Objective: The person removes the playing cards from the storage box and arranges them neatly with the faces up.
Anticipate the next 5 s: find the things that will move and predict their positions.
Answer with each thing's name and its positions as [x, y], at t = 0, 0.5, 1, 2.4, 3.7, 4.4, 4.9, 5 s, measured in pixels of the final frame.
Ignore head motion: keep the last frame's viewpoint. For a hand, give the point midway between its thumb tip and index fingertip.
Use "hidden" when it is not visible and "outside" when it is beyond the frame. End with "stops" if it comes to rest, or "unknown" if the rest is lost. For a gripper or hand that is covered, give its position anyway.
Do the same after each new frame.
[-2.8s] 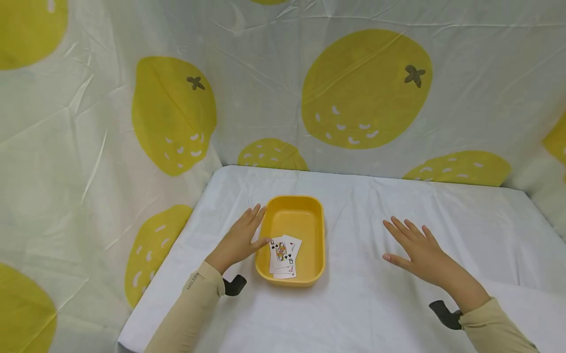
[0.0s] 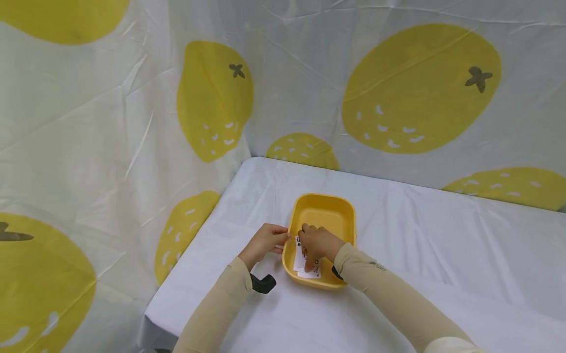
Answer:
queen of spades card: [302, 253] [303, 246] [334, 228] [373, 262] hidden [380, 263] stops
right hand: [308, 256] [308, 251] [337, 232] [373, 263] [311, 228] [318, 260] [319, 256] [318, 253]

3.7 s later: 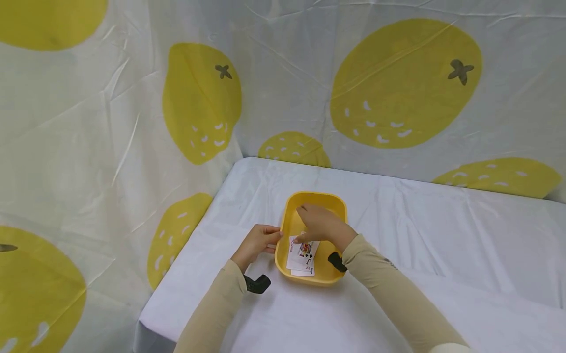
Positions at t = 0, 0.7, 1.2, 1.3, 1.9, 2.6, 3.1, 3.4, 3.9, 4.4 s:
jack of spades card: [304, 251] [304, 249] [303, 244] [303, 242] [316, 230] [375, 238] [393, 260] stops
right hand: [303, 227] [311, 258] [311, 254] [311, 251] [325, 232] [384, 239] [404, 261] [404, 264] [388, 250] [343, 232]

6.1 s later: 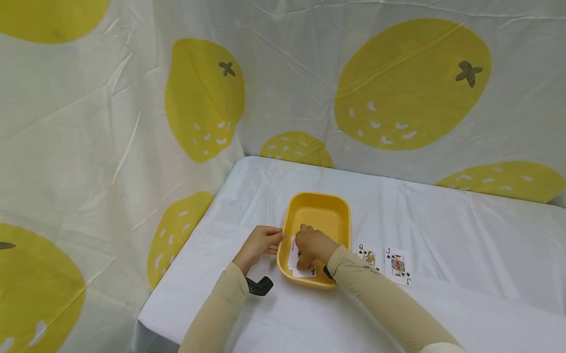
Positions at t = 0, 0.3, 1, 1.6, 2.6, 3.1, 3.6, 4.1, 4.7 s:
king of hearts card: [302, 253] [303, 253] [303, 245] [345, 235] [427, 271] [426, 272] [430, 275] stops
right hand: [306, 260] [307, 261] [311, 246] [351, 235] [432, 273] [431, 275] [399, 247] [353, 230] [314, 228]

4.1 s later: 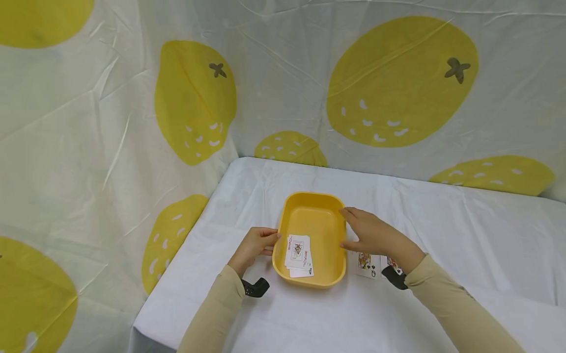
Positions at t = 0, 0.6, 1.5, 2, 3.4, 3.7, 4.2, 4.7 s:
joker card: [297, 251] [297, 251] [296, 253] [296, 253] [313, 231] [338, 231] [399, 243] [446, 268]
right hand: [347, 228] [309, 228] [300, 254] [301, 254] [320, 234] [346, 232] [403, 244] [451, 271]

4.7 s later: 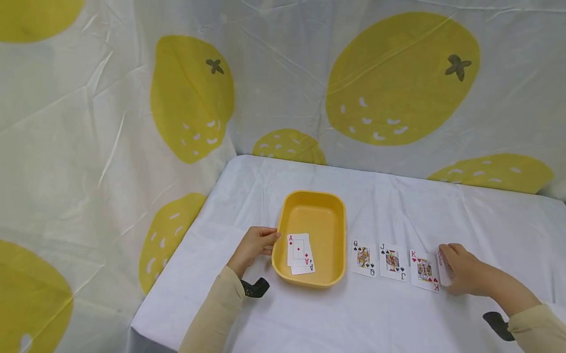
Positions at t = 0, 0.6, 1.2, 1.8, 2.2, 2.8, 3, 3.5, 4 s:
joker card: [446, 267] [450, 276] [453, 278] stops
right hand: [450, 270] [457, 278] [389, 235] [312, 233] [299, 246] [302, 254] [302, 255] stops

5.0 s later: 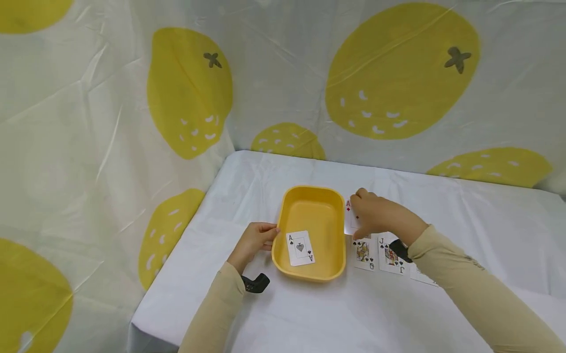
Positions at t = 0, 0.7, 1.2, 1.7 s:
ace of diamonds card: [352, 218] [447, 253] [471, 267] [494, 281]
right hand: [359, 222] [451, 255] unknown

